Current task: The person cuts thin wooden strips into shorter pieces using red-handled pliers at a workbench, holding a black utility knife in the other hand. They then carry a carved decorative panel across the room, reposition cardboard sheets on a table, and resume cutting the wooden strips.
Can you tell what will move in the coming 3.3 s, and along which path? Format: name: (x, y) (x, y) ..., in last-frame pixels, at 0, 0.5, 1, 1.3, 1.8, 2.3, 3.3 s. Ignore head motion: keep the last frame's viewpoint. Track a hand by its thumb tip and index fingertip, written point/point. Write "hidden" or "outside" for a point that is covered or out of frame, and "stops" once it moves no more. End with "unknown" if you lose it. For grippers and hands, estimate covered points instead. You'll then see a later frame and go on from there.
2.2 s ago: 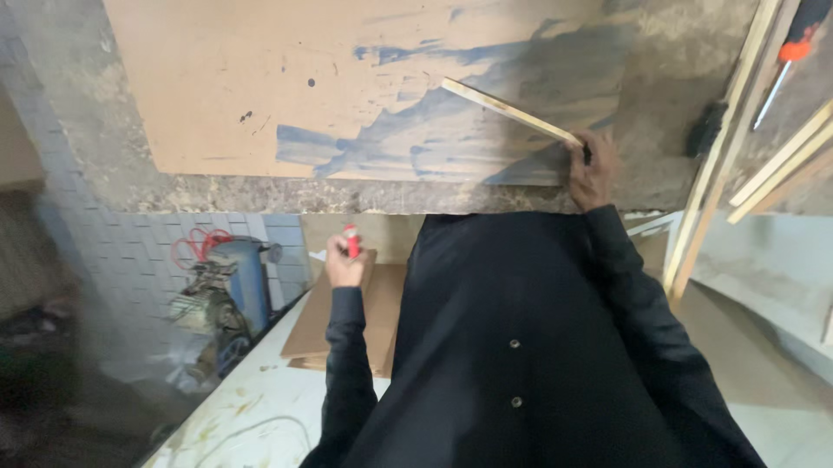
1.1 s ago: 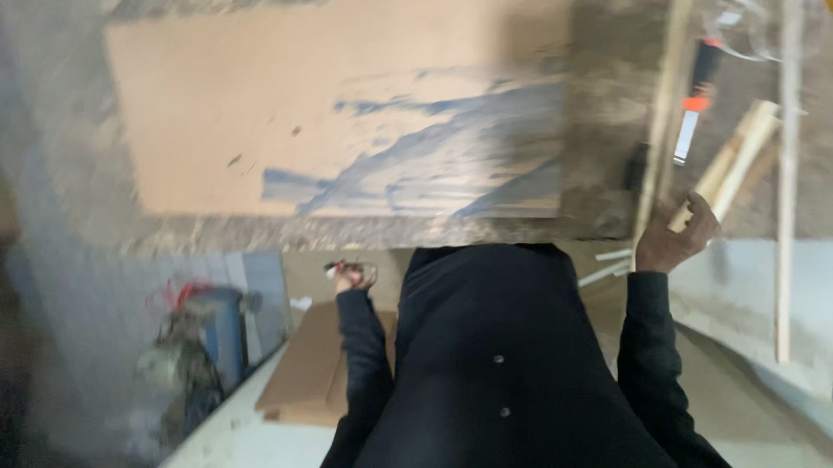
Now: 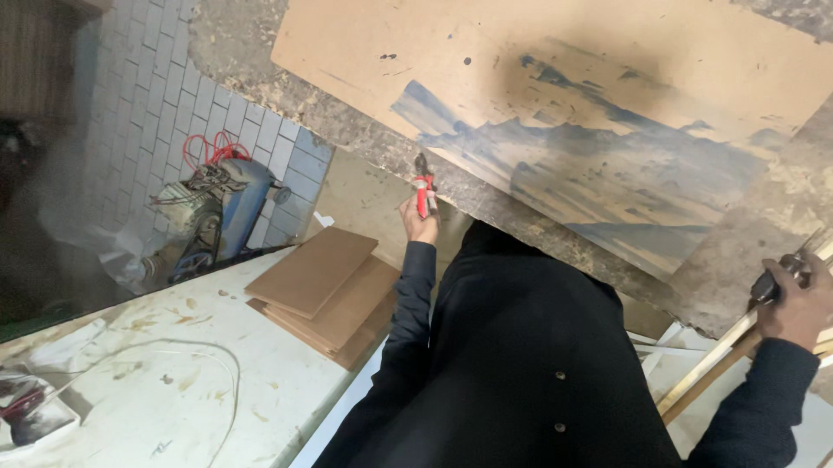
red-handled pliers: (423, 186) (525, 166) (608, 186) (606, 186) (607, 182) (607, 183) (647, 103)
black-handled hand tool: (778, 278) (763, 250) (675, 247) (657, 240) (655, 243) (644, 241) (637, 235)
left hand: (432, 197)/(429, 181) (506, 205)/(520, 178) (572, 211)/(594, 191) (571, 211)/(594, 190) (572, 207)/(594, 187) (575, 211)/(594, 188) (673, 133)/(652, 89)
right hand: (770, 297)/(770, 270) (751, 261)/(781, 250) (663, 256)/(685, 241) (650, 256)/(686, 235) (653, 255)/(671, 235) (646, 254)/(663, 232) (641, 252)/(659, 228)

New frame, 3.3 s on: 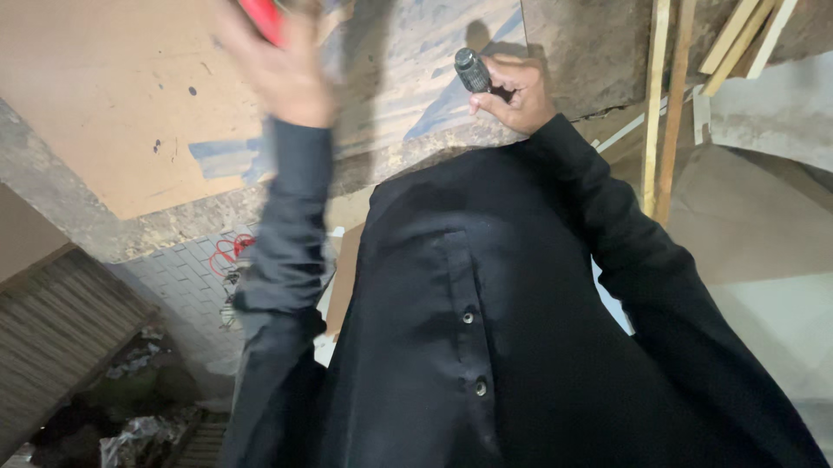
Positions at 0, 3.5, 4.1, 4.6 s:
red-handled pliers: (264, 16) outside outside outside
black-handled hand tool: (474, 73) (477, 46) (481, 45) (471, 52)
left hand: (318, 13)/outside outside outside (436, 8)/outside
right hand: (475, 98)/(465, 62) (468, 84)/(497, 76) (473, 78)/(502, 73) (462, 67)/(474, 27)

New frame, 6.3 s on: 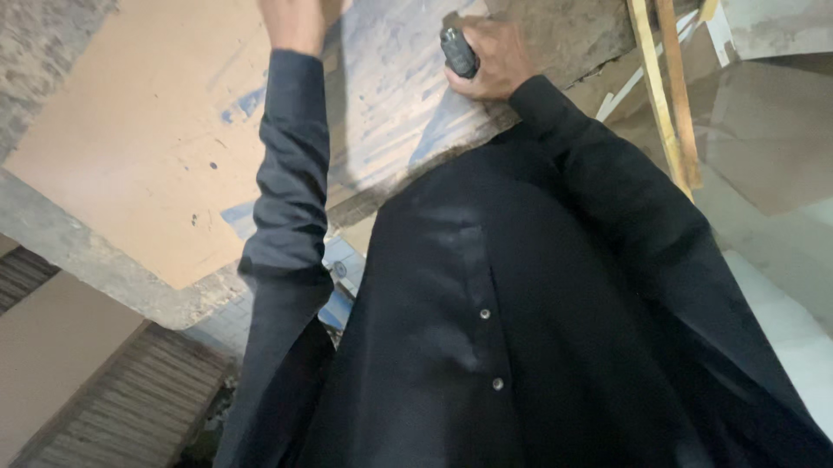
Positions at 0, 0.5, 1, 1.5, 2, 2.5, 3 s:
red-handled pliers: hidden (425, 38) (392, 23) (359, 8) (366, 21) (369, 28) (365, 42)
black-handled hand tool: (458, 52) (456, 59) (455, 58) (455, 63) (488, 91) (485, 44) (526, 44)
right hand: (443, 65)/(460, 37) (444, 70)/(453, 45) (449, 77)/(455, 52) (444, 76)/(458, 51) (470, 104)/(484, 83) (465, 62)/(477, 36) (501, 58)/(494, 65)

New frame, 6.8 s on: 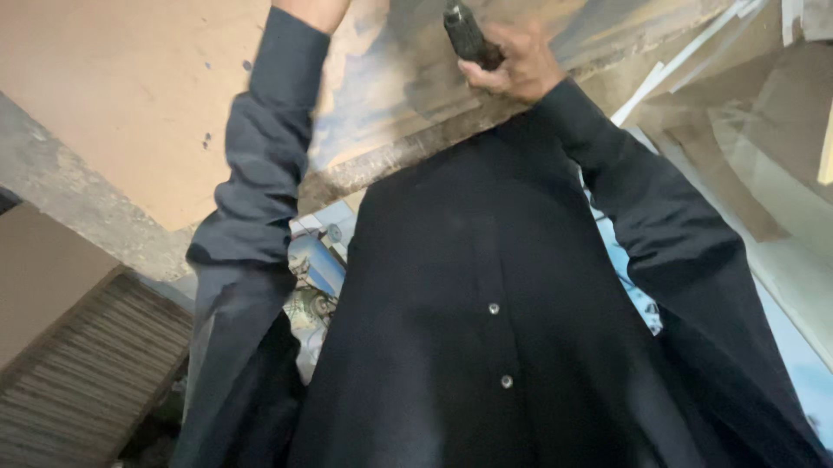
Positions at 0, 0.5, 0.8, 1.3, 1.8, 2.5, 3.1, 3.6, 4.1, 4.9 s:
red-handled pliers: hidden hidden hidden outside outside (315, 82) (316, 85) hidden hidden hidden
black-handled hand tool: (470, 38) (472, 36) (472, 53) (500, 65) (578, 24) (371, 90) (372, 98) (372, 101) (370, 98) (362, 91)
right hand: (467, 65)/(482, 48) (468, 67)/(483, 46) (470, 71)/(485, 48) (486, 87)/(498, 60) (548, 55)/(553, 24) (369, 114)/(368, 100) (371, 122)/(371, 101) (371, 123)/(376, 106) (369, 123)/(380, 104) (364, 117)/(370, 100)

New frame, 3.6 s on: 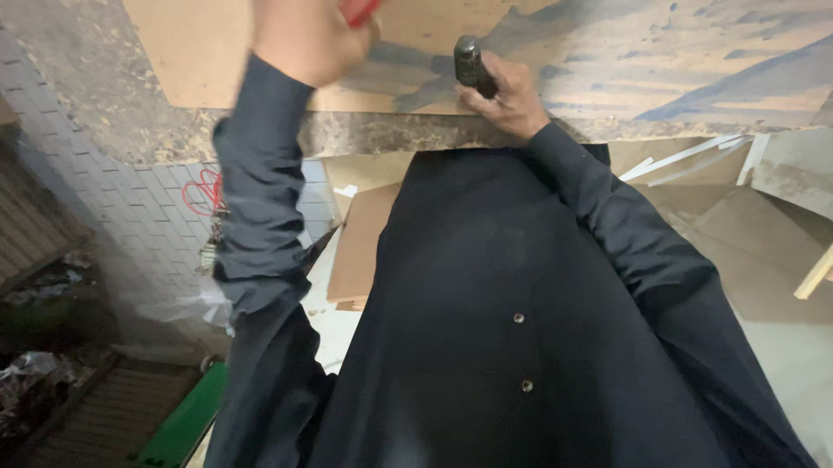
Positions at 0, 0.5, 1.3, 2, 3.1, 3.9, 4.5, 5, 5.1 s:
red-handled pliers: hidden hidden hidden (452, 17) (459, 14) (332, 35) (326, 14) (293, 21) (296, 21)
black-handled hand tool: (474, 68) (470, 64) (469, 52) (475, 54) (477, 55) (490, 67) (537, 153) (370, 40) (369, 43)
right hand: (462, 89)/(474, 75) (457, 89)/(474, 75) (459, 80)/(470, 66) (459, 78)/(473, 66) (463, 79)/(477, 62) (466, 85)/(473, 77) (515, 142)/(529, 134) (363, 68)/(371, 53) (356, 67)/(363, 52)

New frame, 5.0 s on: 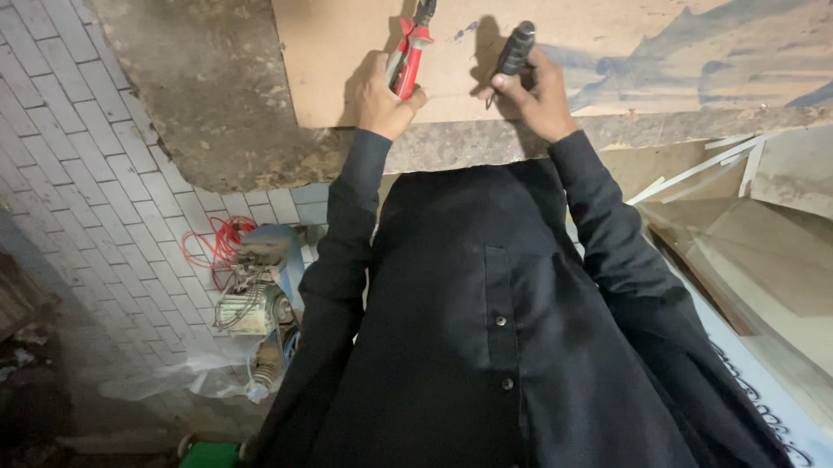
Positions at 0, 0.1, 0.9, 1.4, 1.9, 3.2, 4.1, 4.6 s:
red-handled pliers: (414, 43) (416, 43) (421, 46) (420, 44) (424, 38) (411, 19) (282, 167) (261, 122)
black-handled hand tool: (514, 53) (512, 56) (491, 69) (487, 70) (480, 71) (472, 90) (329, 75) (340, 64)
left hand: (425, 92)/(399, 62) (425, 92)/(396, 60) (426, 96)/(396, 62) (416, 94)/(392, 48) (411, 85)/(426, 36) (384, 39)/outside (312, 205)/(269, 177) (276, 165)/(250, 138)
right hand: (504, 80)/(510, 66) (495, 79)/(501, 66) (476, 91)/(482, 83) (472, 94)/(477, 84) (467, 94)/(477, 88) (462, 111)/(476, 104) (325, 93)/(322, 77) (332, 89)/(333, 76)

